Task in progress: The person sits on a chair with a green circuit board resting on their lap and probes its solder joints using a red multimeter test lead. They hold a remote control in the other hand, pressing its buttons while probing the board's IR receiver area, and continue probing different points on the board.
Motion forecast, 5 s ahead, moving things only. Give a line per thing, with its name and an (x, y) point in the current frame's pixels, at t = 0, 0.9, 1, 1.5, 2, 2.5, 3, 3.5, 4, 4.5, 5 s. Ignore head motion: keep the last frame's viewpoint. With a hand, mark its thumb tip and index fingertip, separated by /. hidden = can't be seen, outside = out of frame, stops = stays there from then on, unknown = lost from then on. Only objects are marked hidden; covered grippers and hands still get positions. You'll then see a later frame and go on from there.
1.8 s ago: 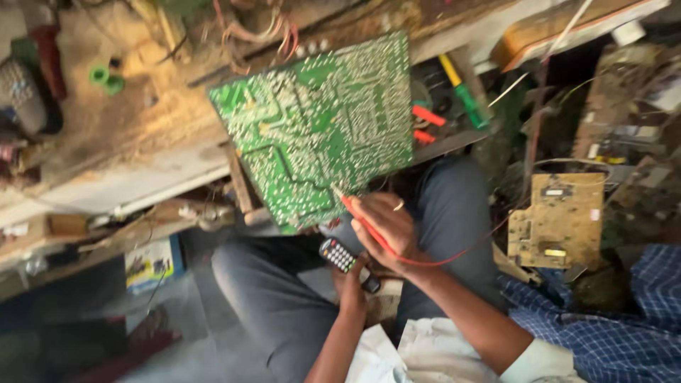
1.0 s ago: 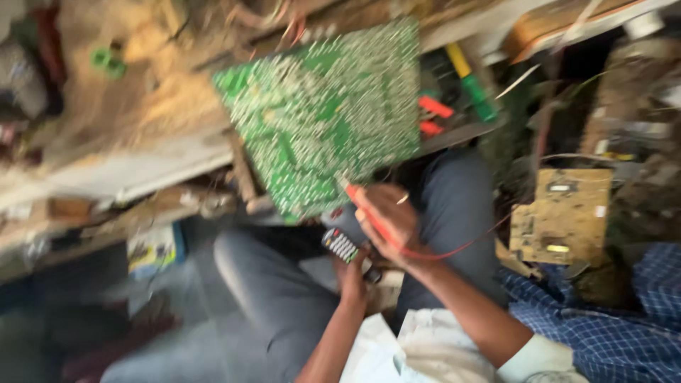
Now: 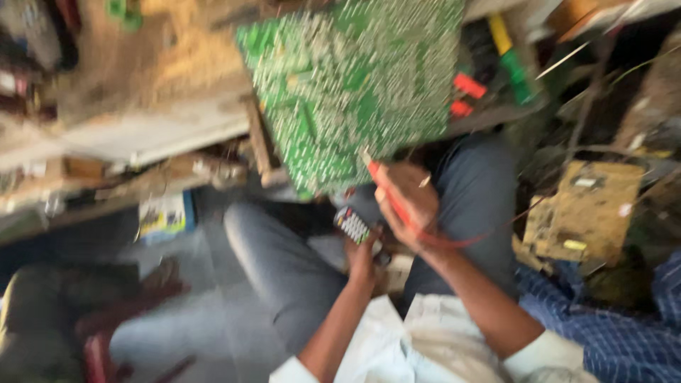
red multimeter test probe: (393, 194) (509, 245) (511, 242) (514, 239) (534, 243) (549, 239) (544, 226) (564, 232) (583, 236) (595, 230) (600, 226)
black remote control with white and green buttons: (361, 234) (419, 261) (421, 260) (423, 260) (431, 261) (440, 259) (439, 253) (444, 257) (453, 257) (454, 251) (455, 250)
left hand: (379, 231)/(369, 225) (441, 256)/(428, 250) (442, 255)/(429, 250) (445, 255)/(430, 247) (450, 258)/(436, 247) (461, 255)/(448, 248) (462, 249)/(445, 241) (465, 253)/(449, 242) (474, 252)/(456, 241) (478, 247)/(464, 241) (479, 245)/(462, 239)
right hand: (378, 190)/(380, 171) (488, 229)/(501, 212) (491, 227)/(503, 210) (492, 227)/(504, 207) (511, 227)/(528, 211) (527, 226)/(542, 206) (519, 213)/(534, 193) (537, 219)/(555, 199) (557, 221)/(575, 201) (563, 212)/(580, 193) (564, 204)/(582, 189)

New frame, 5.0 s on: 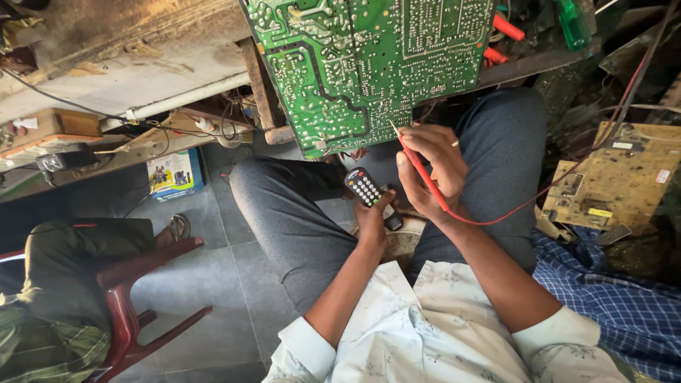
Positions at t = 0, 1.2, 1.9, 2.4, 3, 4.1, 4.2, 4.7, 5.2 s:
red multimeter test probe: (420, 169) (437, 179) (441, 176) (439, 172) (441, 172) (445, 156) (445, 154) (498, 132) (595, 24)
black remote control with white and green buttons: (373, 198) (380, 198) (386, 195) (383, 197) (391, 194) (395, 194) (394, 193) (397, 203) (400, 207)
left hand: (393, 193)/(381, 188) (386, 192)/(381, 185) (387, 195)/(383, 183) (380, 191)/(383, 185) (391, 193)/(397, 185) (397, 191)/(399, 181) (397, 188)/(398, 180) (387, 173)/(399, 183) (390, 175)/(404, 187)
right hand: (398, 151)/(405, 138) (412, 156)/(420, 146) (417, 154)/(424, 142) (414, 151)/(421, 139) (414, 151)/(421, 138) (417, 133)/(424, 121) (416, 132)/(424, 119) (465, 103)/(479, 84) outside

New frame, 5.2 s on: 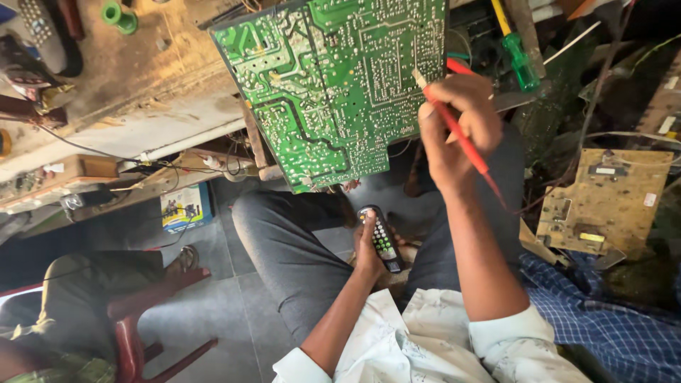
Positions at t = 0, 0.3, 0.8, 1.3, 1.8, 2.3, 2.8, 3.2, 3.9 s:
red multimeter test probe: (454, 128) (444, 130) (442, 127) (442, 127) (439, 125) (439, 122) (439, 118) (440, 116) (438, 109)
left hand: (369, 213)/(384, 222) (377, 213)/(389, 220) (381, 213)/(391, 221) (380, 211)/(394, 220) (383, 210)/(392, 220) (383, 210)/(389, 219) (384, 208)/(390, 216) (385, 206)/(390, 215) (383, 202)/(390, 213)
right hand: (425, 104)/(435, 92) (412, 111)/(420, 96) (408, 108)/(415, 94) (408, 105)/(413, 89) (405, 102)/(410, 86) (404, 100)/(410, 84) (405, 96)/(413, 81) (404, 94)/(409, 81) (402, 87)/(409, 75)

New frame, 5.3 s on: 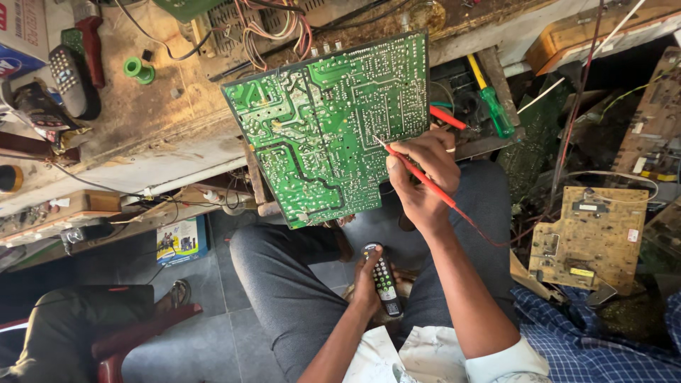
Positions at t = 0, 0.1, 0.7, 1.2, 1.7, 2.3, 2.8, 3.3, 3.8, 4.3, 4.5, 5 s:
red multimeter test probe: (418, 174) (417, 174) (417, 176) (417, 174) (416, 175) (450, 144) (457, 133) (453, 127) (450, 126) stops
right hand: (389, 155)/(393, 145) (388, 155)/(394, 145) (388, 156)/(393, 144) (388, 155)/(393, 143) (388, 156)/(392, 144) (425, 124)/(437, 107) (428, 109)/(439, 94) (427, 102)/(436, 87) (424, 101)/(432, 86) (424, 101)/(432, 86) (423, 99)/(430, 85) (419, 101)/(427, 87)

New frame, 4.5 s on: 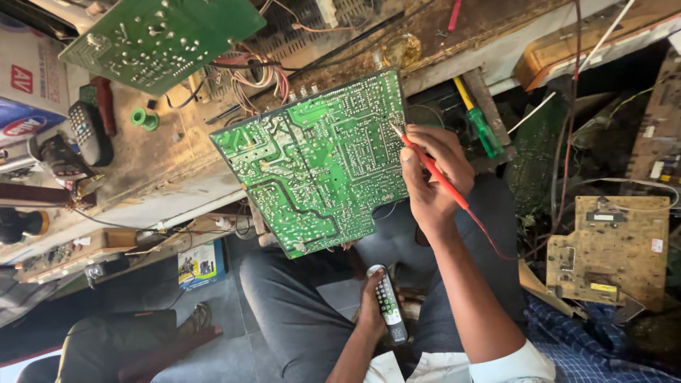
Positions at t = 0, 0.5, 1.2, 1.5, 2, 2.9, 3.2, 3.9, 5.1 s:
red multimeter test probe: (432, 169) (431, 171) (429, 170) (428, 170) (428, 170) (426, 175) (418, 180) (403, 195) (396, 191)
right hand: (405, 147)/(412, 134) (403, 148)/(409, 135) (402, 149)/(409, 135) (401, 149)/(407, 135) (403, 151)/(409, 136) (400, 154)/(408, 138) (389, 160)/(397, 146) (368, 177)/(370, 171) (363, 177)/(365, 168)

